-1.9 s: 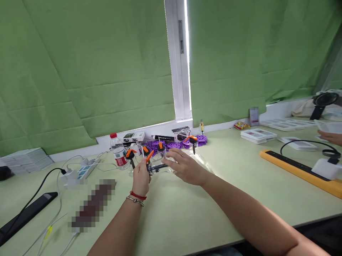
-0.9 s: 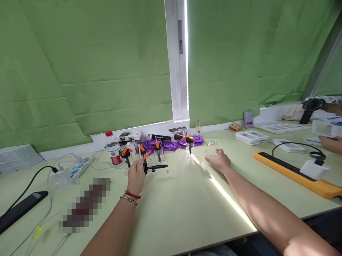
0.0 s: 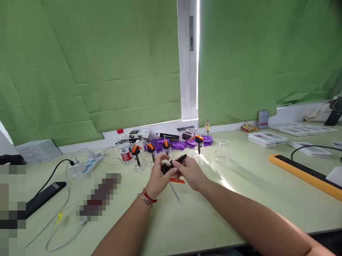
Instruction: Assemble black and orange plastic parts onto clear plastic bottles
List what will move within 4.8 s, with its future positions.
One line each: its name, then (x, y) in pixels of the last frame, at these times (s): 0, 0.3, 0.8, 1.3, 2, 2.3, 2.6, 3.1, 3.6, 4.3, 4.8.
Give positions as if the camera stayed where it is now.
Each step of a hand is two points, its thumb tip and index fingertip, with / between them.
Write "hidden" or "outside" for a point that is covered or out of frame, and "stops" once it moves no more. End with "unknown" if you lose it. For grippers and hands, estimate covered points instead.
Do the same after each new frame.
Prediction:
black pump head with metal spout: (166, 168) (164, 170) (168, 173) (168, 176) (169, 177) stops
orange plastic lever: (177, 181) (171, 185) (171, 192) (170, 195) (169, 198) (169, 198) (170, 197) stops
black plastic intake tube: (181, 159) (176, 168) (176, 176) (176, 178) (176, 181) (181, 183) (182, 184) (181, 182) (179, 180) (179, 180) hidden
left hand: (173, 167)/(168, 157) (175, 172)/(171, 167) (180, 177)/(175, 174) (179, 181)/(172, 177) (181, 183)/(175, 183) (180, 185)/(175, 184) (183, 185)/(176, 183) stops
right hand: (174, 160)/(175, 164) (179, 164)/(182, 166) (176, 172)/(180, 175) (176, 179)/(177, 179) (177, 183)/(174, 179) (177, 181)/(179, 183) (177, 181)/(178, 183) (176, 179)/(178, 182) stops

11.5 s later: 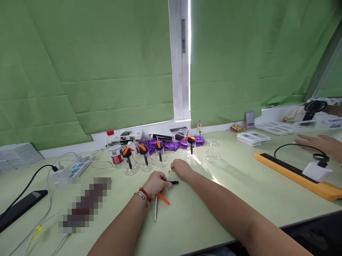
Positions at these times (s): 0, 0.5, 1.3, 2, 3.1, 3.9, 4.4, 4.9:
black pump head with metal spout: (164, 181) (164, 180) (165, 177) (159, 177) (153, 179) stops
orange plastic lever: (163, 199) (163, 198) (165, 194) (161, 190) (156, 185) stops
black plastic intake tube: (174, 183) (174, 182) (172, 179) (187, 169) (186, 173) (185, 170) stops
left hand: (174, 184)/(166, 183) (174, 184)/(166, 183) (173, 180)/(165, 180) (166, 179)/(161, 179) (179, 182)/(183, 182) (175, 182)/(178, 187) stops
right hand: (175, 170)/(173, 172) (176, 170)/(172, 171) (177, 180)/(171, 182) (192, 170)/(188, 171) (191, 171)/(188, 175) (190, 168)/(186, 169) (189, 171)/(184, 170) (182, 176)/(179, 177)

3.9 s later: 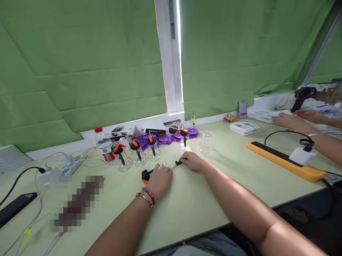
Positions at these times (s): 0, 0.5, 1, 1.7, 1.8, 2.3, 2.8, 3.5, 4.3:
orange plastic lever: (144, 181) (144, 181) (144, 181) (144, 181) (144, 181) (144, 181) (144, 181) (144, 181) (151, 183)
left hand: (168, 176)/(170, 180) (167, 177)/(169, 182) (167, 177)/(171, 181) (163, 175)/(169, 180) (163, 175)/(169, 180) (179, 180)/(178, 176) (184, 180)/(180, 173) (184, 180)/(180, 173) (150, 164)/(145, 169)
right hand: (182, 161)/(179, 162) (182, 164)/(177, 163) (174, 169)/(171, 170) (175, 165)/(171, 164) (174, 161)/(172, 159) (175, 160)/(171, 159) (176, 160)/(173, 157) (182, 158)/(179, 155) (182, 160)/(180, 159)

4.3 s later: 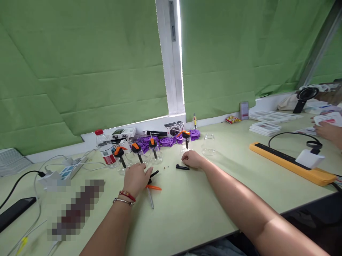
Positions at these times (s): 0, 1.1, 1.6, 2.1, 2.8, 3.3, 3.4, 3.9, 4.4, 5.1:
black pump head with metal spout: (149, 178) (155, 174) (157, 173) (164, 184) (145, 172) (152, 171) (151, 170) (152, 170) (134, 162) (122, 175)
orange plastic lever: (153, 188) (158, 190) (150, 190) (151, 197) (138, 183) (145, 185) (145, 182) (146, 182) (149, 206) (152, 205)
left hand: (151, 167)/(146, 172) (162, 180)/(156, 173) (162, 179)/(155, 173) (165, 189)/(167, 180) (146, 170)/(147, 170) (153, 170)/(157, 168) (152, 169)/(155, 167) (153, 169)/(154, 168) (133, 161)/(136, 162) (123, 176)/(119, 175)
right hand: (185, 163)/(182, 162) (165, 176)/(162, 176) (162, 175)/(167, 179) (163, 172)/(168, 175) (168, 178)/(163, 179) (155, 175)/(155, 173) (157, 173)/(159, 172) (156, 178)/(157, 172) (160, 203)/(159, 196) (158, 195)/(152, 188)

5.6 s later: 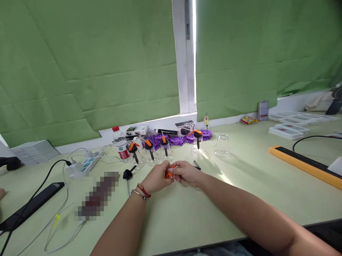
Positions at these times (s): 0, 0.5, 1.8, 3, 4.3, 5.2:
orange plastic lever: (170, 173) (151, 170) hidden hidden hidden hidden
clear bottle with black and orange pump: (198, 142) (198, 142) (163, 180) (154, 188) (154, 188) (152, 186)
left hand: (174, 179)/(170, 172) (154, 171)/(150, 172) (166, 168)/(163, 157) (153, 164)/(162, 162) (153, 164)/(163, 163) (150, 163)/(159, 161)
right hand: (169, 170)/(170, 169) (198, 144)/(206, 135) (171, 170)/(177, 173) (178, 153)/(179, 161) (177, 158)/(178, 157) (179, 170)/(175, 170)

